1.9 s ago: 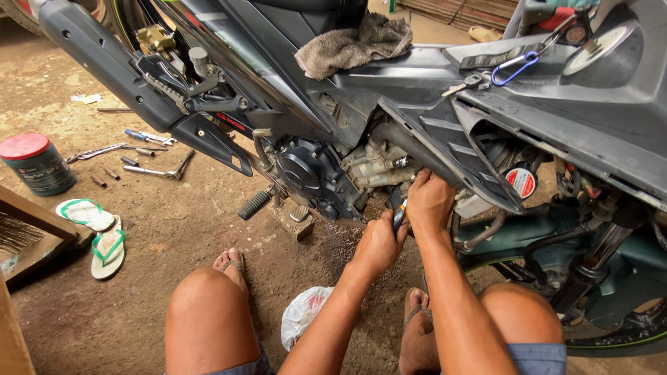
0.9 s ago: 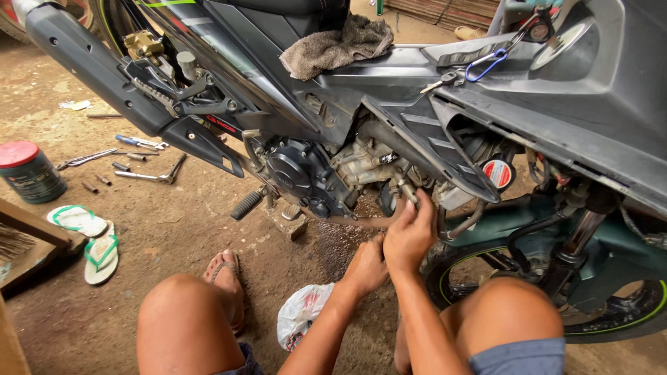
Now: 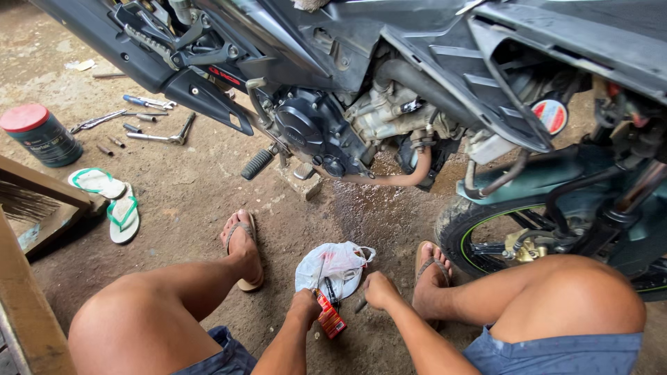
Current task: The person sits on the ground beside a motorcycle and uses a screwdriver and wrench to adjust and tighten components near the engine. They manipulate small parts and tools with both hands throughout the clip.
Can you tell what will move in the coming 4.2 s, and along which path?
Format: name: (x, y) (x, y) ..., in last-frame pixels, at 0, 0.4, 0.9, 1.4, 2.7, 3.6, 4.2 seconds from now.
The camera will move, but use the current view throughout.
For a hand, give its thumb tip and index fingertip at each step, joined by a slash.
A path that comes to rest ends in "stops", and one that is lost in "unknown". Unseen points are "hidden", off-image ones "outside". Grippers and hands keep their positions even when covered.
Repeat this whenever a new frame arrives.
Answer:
screwdriver with orange and black handle: (315, 295) (305, 300) (308, 299) (298, 346) hidden hidden hidden
metal tube spark plug wrench: (363, 303) (355, 334) (359, 338) (365, 344) stops
left hand: (313, 311)/(310, 308) (314, 332)/(304, 319) (315, 318)/(311, 312) (348, 161)/(338, 160) (346, 148)/(344, 144) (421, 148)/(427, 133) (427, 132)/(416, 139)
right hand: (367, 289)/(366, 288) (345, 318)/(344, 315) (347, 316)/(346, 314) (424, 122)/(444, 117) (424, 106)/(423, 116) (443, 139)/(437, 127) (430, 138)/(429, 129)

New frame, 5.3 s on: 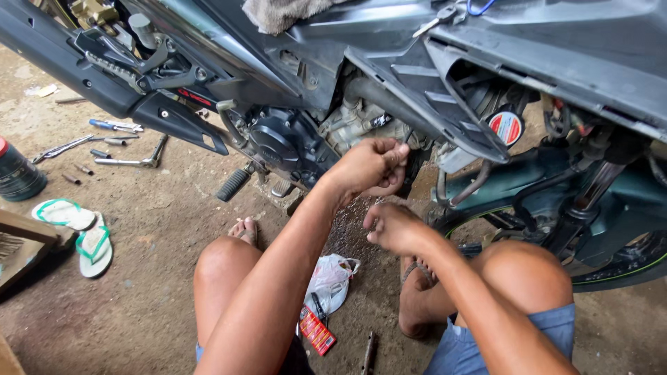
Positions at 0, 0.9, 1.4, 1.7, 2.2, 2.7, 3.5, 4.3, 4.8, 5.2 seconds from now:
left hand: (407, 144)/(406, 158) (387, 124)/(381, 128) (390, 135)/(390, 147) (399, 132)/(403, 142) (400, 133)/(396, 134) (405, 133)/(399, 132) (299, 203)/(301, 196) (319, 206)/(309, 196) (330, 207)/(317, 198) (331, 207)/(316, 196)
right hand: (372, 238)/(374, 227) (361, 242)/(364, 237) (362, 240)/(360, 240) (360, 246)/(357, 244) (367, 241)/(362, 237) (375, 242)/(371, 237) (346, 249)/(344, 222) (343, 249)/(341, 222) (350, 248)/(348, 221) (350, 247)/(350, 219)

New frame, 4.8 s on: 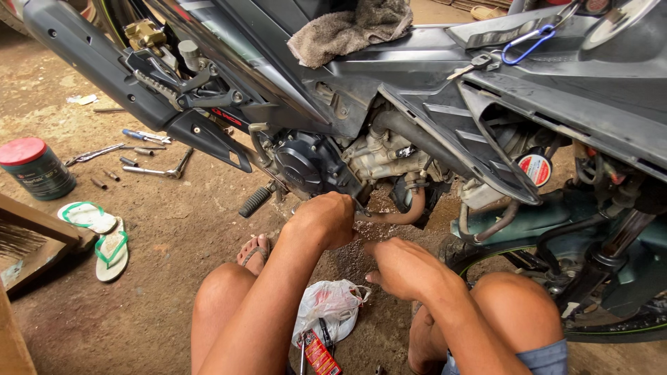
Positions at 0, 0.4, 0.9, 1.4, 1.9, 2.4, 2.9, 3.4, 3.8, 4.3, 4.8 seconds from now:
red blister package: (320, 354) (320, 354) (320, 354) (320, 354) (320, 354) (320, 354) (319, 326) (305, 339) outside (327, 326) (318, 361)
left hand: (351, 236)/(339, 226) (352, 237)/(338, 225) (341, 230)/(332, 223) (315, 233)/(305, 221) (292, 238)/(280, 224) (290, 216)/(279, 198) (288, 207)/(285, 191) (301, 216)/(283, 208) (307, 218)/(294, 209) (303, 227)/(289, 221) (305, 228)/(295, 220)
right hand: (370, 279)/(368, 251) (371, 278)/(371, 250) (368, 276)/(366, 251) (343, 277)/(346, 254) (325, 298)/(329, 288) (331, 308)/(333, 307) (324, 339)/(336, 332) (309, 358)/(314, 347) outside (332, 338)/(331, 329) (343, 365)/(336, 362)

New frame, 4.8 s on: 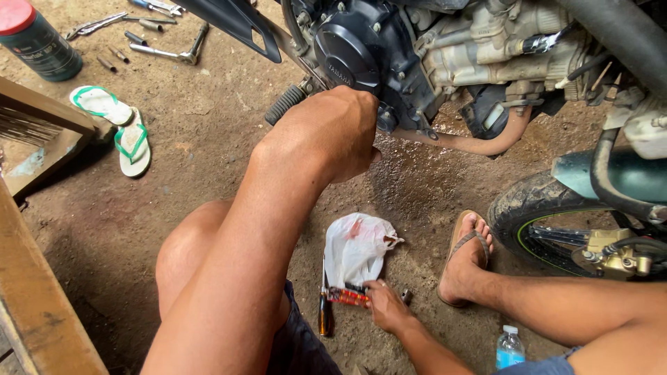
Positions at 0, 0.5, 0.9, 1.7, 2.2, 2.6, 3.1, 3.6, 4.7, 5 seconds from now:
red blister package: (349, 297) (355, 318) (352, 259) (376, 238) (400, 283) (403, 259) (379, 267) (383, 286) stops
white plastic bag: (357, 248) (357, 248) (357, 248) (367, 278) (357, 263) (370, 265) (369, 265) (373, 262) (401, 322) (401, 322)
black spark plug cap: (355, 288) (355, 288) (355, 288) hidden hidden hidden hidden (364, 299) (421, 200) (662, 78)
left hand: (370, 152)/(353, 139) (372, 158)/(348, 140) (369, 154)/(348, 133) (366, 251)/(364, 249) (356, 240)/(351, 242) (358, 243)/(342, 250) (367, 247)/(352, 253) (357, 241)/(349, 235) (389, 220)/(378, 201) (543, 157)/(552, 134)
right hand: (376, 304)/(368, 300) (372, 315)/(369, 305) (365, 265)/(364, 259) (391, 241)/(380, 240) (417, 278)/(412, 270) (425, 255)/(428, 253) (386, 264)/(384, 254) (364, 319)/(360, 316) (479, 234)/(461, 194) (641, 148)/(639, 98)

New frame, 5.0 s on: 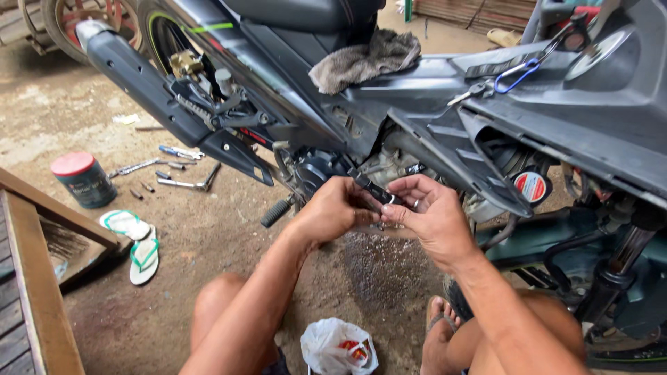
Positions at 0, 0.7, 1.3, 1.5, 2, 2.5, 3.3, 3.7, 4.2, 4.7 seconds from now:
black spark plug cap: (374, 190) (357, 186) (362, 191) (364, 193) (356, 183) (345, 180) (345, 170) (346, 169) (337, 187) (342, 195)
left hand: (374, 219)/(380, 208) (341, 175)/(361, 182) (350, 173)/(372, 190) (348, 176)/(370, 191) (347, 180)/(362, 182) (351, 188)/(354, 173) (341, 182)/(350, 173) (342, 181)/(348, 174) (312, 168)/(327, 153) (323, 175)/(344, 178)
right hand: (388, 212)/(389, 193) (356, 200)/(365, 177) (362, 195)/(370, 178) (361, 197)/(370, 180) (361, 200)/(368, 178) (359, 199)/(362, 181) (353, 201)/(356, 185) (358, 196)/(356, 185) (360, 199)/(350, 201) (340, 204)/(344, 201)

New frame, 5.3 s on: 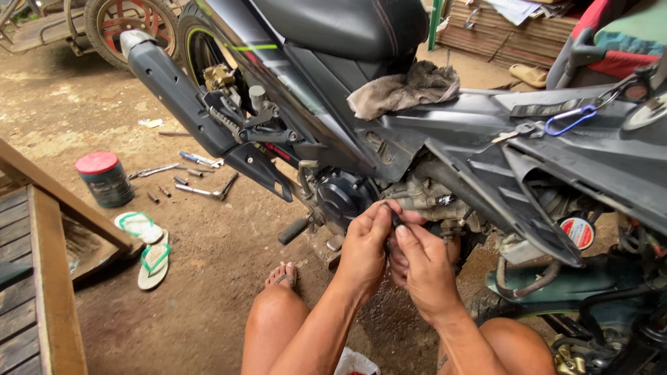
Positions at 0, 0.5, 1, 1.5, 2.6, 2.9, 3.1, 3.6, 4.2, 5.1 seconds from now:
black spark plug cap: (395, 220) (410, 241) (417, 243) (437, 268) (479, 258) (485, 264) (482, 260) (478, 251) (474, 253) (492, 249)
black ignition wire with white tip: hidden hidden hidden hidden (476, 241) (478, 243) (476, 242) (471, 237) (467, 233) (463, 226)
left hand: (383, 205)/(401, 209) (412, 249)/(431, 223) (420, 251)/(438, 227) (413, 221)/(410, 222) (485, 222)/(489, 237) (489, 226)/(489, 238) (487, 225)/(488, 238) (475, 224)/(478, 237) (463, 215)/(482, 225) (464, 211)/(481, 219)
right hand: (400, 232)/(385, 244) (406, 242)/(402, 212) (413, 241)/(408, 212) (442, 284)/(452, 290) (474, 264)/(475, 261) (479, 266)/(490, 259) (477, 268)/(491, 256) (475, 252)/(476, 247) (471, 257)/(459, 262) (477, 241)/(475, 235)

